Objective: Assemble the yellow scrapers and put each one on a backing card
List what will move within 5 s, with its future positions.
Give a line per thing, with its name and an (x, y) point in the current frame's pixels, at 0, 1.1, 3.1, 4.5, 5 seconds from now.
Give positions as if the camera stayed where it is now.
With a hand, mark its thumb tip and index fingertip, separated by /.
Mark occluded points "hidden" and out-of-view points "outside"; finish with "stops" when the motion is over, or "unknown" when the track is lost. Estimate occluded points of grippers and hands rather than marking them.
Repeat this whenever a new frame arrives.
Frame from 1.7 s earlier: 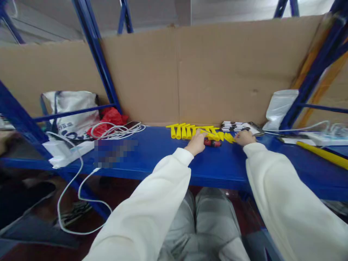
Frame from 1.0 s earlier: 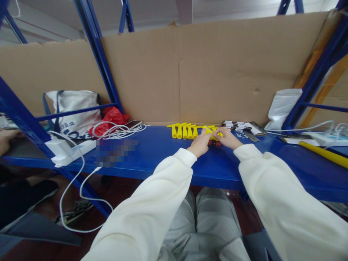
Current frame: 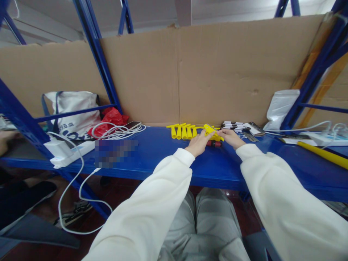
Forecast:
yellow T-shaped scraper: (213, 134) (201, 143) (202, 144) stops
left hand: (201, 143)/(214, 133) (206, 140)/(204, 124) (209, 143)/(207, 127) (214, 146)/(213, 129) (212, 144)/(211, 128)
right hand: (214, 131)/(216, 135) (247, 140)/(242, 137) unknown

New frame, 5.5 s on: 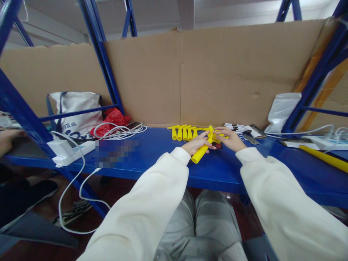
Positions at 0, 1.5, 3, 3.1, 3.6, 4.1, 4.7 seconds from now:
yellow T-shaped scraper: (204, 149) (197, 144) stops
red and black screwdriver: (217, 146) (212, 138) (231, 128) (231, 128) (231, 128) (231, 128) (227, 127)
left hand: (213, 146)/(213, 129) (202, 138)/(195, 127) (206, 143)/(198, 130) (206, 143)/(198, 130) (206, 142)/(198, 131) stops
right hand: (214, 135)/(211, 134) (214, 135)/(219, 139) (244, 117)/(247, 125) (244, 117)/(247, 124) (244, 117)/(247, 125) (242, 118)/(244, 124) (239, 116)/(237, 122)

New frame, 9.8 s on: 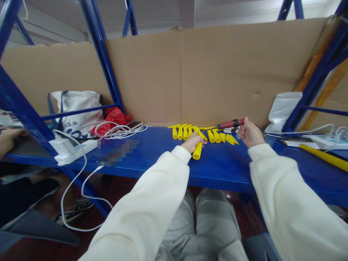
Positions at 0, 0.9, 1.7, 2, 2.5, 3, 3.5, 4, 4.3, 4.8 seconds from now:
red and black screwdriver: (229, 125) (233, 126) (233, 127) (234, 127) (228, 134) (213, 142) stops
left hand: (204, 143)/(203, 132) (206, 143)/(201, 130) (205, 143)/(201, 130) (206, 143)/(201, 130) (204, 141)/(199, 128) (203, 138)/(197, 126) (203, 138)/(200, 126) (203, 139)/(203, 128) (201, 139)/(202, 130) (200, 138)/(203, 132)
right hand: (243, 114)/(246, 125) (243, 118)/(249, 124) (242, 117)/(250, 125) (244, 120)/(251, 125) (236, 123)/(246, 128) (217, 140)/(223, 141) (220, 140)/(225, 144) stops

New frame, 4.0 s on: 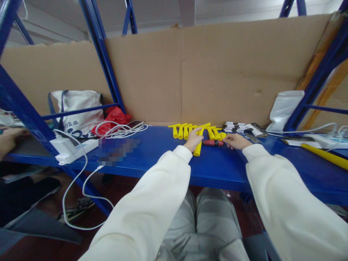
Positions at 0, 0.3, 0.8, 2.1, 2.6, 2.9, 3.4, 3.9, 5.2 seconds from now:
yellow T-shaped scraper: (199, 142) (198, 142) (198, 142) (198, 141) (197, 141) (197, 141) (197, 142) (195, 135) (217, 146)
black and white backing card: (258, 130) (258, 130) (258, 130) (254, 129) (255, 121) (255, 115) (231, 112) (226, 117) (209, 133)
left hand: (202, 138)/(202, 127) (201, 139)/(202, 130) (200, 138)/(202, 131) (197, 132)/(202, 129) (197, 133)/(202, 130) (199, 136)/(199, 132) (201, 138)/(197, 136) (194, 128)/(194, 129) (206, 129)/(205, 131)
right hand: (223, 140)/(225, 143) (223, 140)/(225, 143) (222, 140)/(224, 143) (256, 134)/(256, 132) unknown

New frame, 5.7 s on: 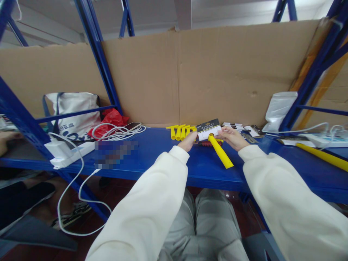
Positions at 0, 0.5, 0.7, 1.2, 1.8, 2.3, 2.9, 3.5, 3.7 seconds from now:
yellow T-shaped scraper: (218, 149) (221, 151) (223, 151) (223, 153) (223, 155) (221, 153) (217, 148) (215, 142) (214, 144)
black and white backing card: (209, 130) (209, 130) (209, 130) (207, 134) (205, 139) (203, 139) (201, 138) stops
right hand: (213, 132)/(221, 131) (214, 131)/(221, 131) (214, 131)/(221, 130) (212, 132)/(219, 132) (212, 136)/(217, 135) (211, 139)/(211, 134) (209, 147)/(206, 137) (212, 144)/(204, 143) (211, 145)/(203, 144)

